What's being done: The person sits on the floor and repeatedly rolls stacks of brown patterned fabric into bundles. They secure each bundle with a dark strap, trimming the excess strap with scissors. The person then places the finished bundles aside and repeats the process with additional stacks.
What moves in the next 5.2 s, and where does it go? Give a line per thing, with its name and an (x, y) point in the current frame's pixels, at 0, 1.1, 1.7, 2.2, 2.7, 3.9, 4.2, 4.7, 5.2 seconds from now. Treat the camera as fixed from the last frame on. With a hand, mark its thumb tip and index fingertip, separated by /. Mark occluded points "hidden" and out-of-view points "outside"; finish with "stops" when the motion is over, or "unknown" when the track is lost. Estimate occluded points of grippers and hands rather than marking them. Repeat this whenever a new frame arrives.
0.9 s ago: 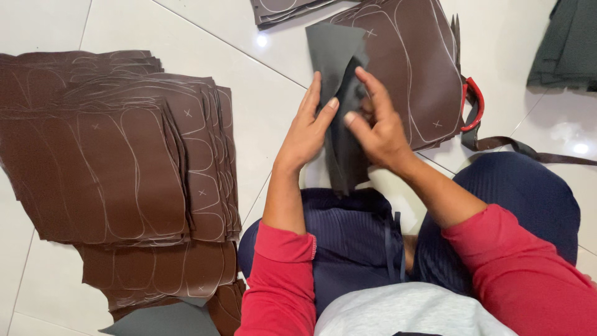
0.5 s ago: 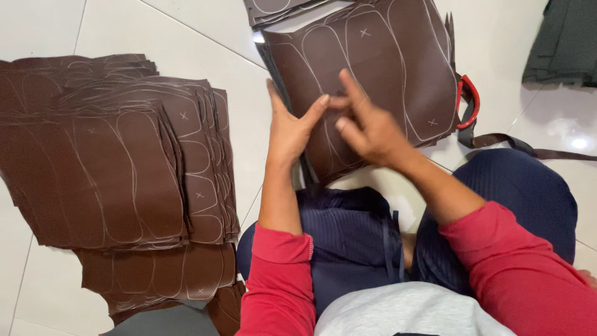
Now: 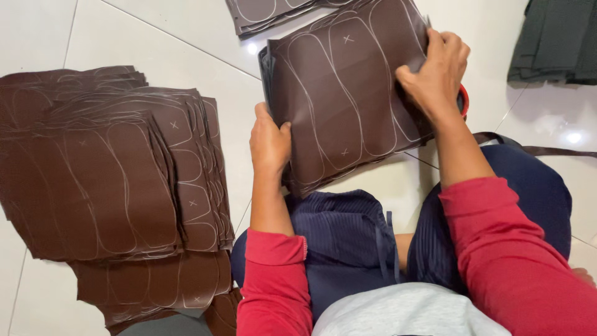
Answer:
stack of brown fabric sheets with white outlines: (350, 93) (341, 94) (334, 97) (325, 96) (328, 85) (321, 74) (320, 72) (319, 70) (322, 76)
left hand: (286, 123)/(266, 109) (279, 135)/(259, 113) (271, 126)/(256, 112) (255, 116)/(242, 96) (323, 35)/(328, 2) (323, 139)/(325, 111) (329, 140)/(324, 129) (320, 149)/(322, 116) (337, 142)/(318, 107)
right hand: (404, 69)/(431, 30) (482, 67)/(487, 60) (388, 80)/(401, 64) (381, 96)/(384, 81) (352, 138)/(353, 127) (371, 130)/(361, 117) (369, 125)/(363, 115) (357, 133)/(353, 112) (354, 131)/(351, 109)

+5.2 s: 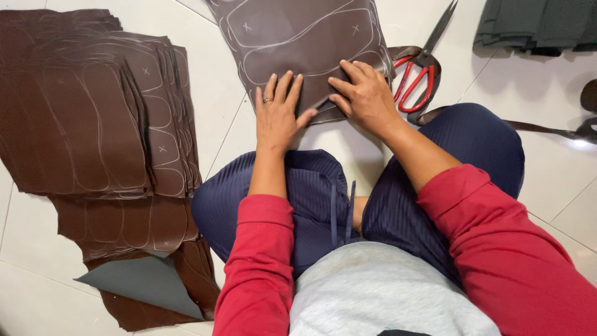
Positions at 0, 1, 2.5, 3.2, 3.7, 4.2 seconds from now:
stack of brown fabric sheets with white outlines: (303, 42) (303, 43) (302, 43) (302, 49) (302, 52) (302, 55)
left hand: (316, 112)/(299, 74) (319, 126)/(314, 79) (306, 114)/(313, 82) (313, 112)/(299, 95) (320, 116)/(328, 95) (311, 106)/(317, 83)
right hand: (332, 100)/(331, 77) (347, 112)/(330, 80) (346, 96)/(334, 78) (345, 105)/(342, 95) (341, 103)/(341, 89) (341, 104)/(341, 77)

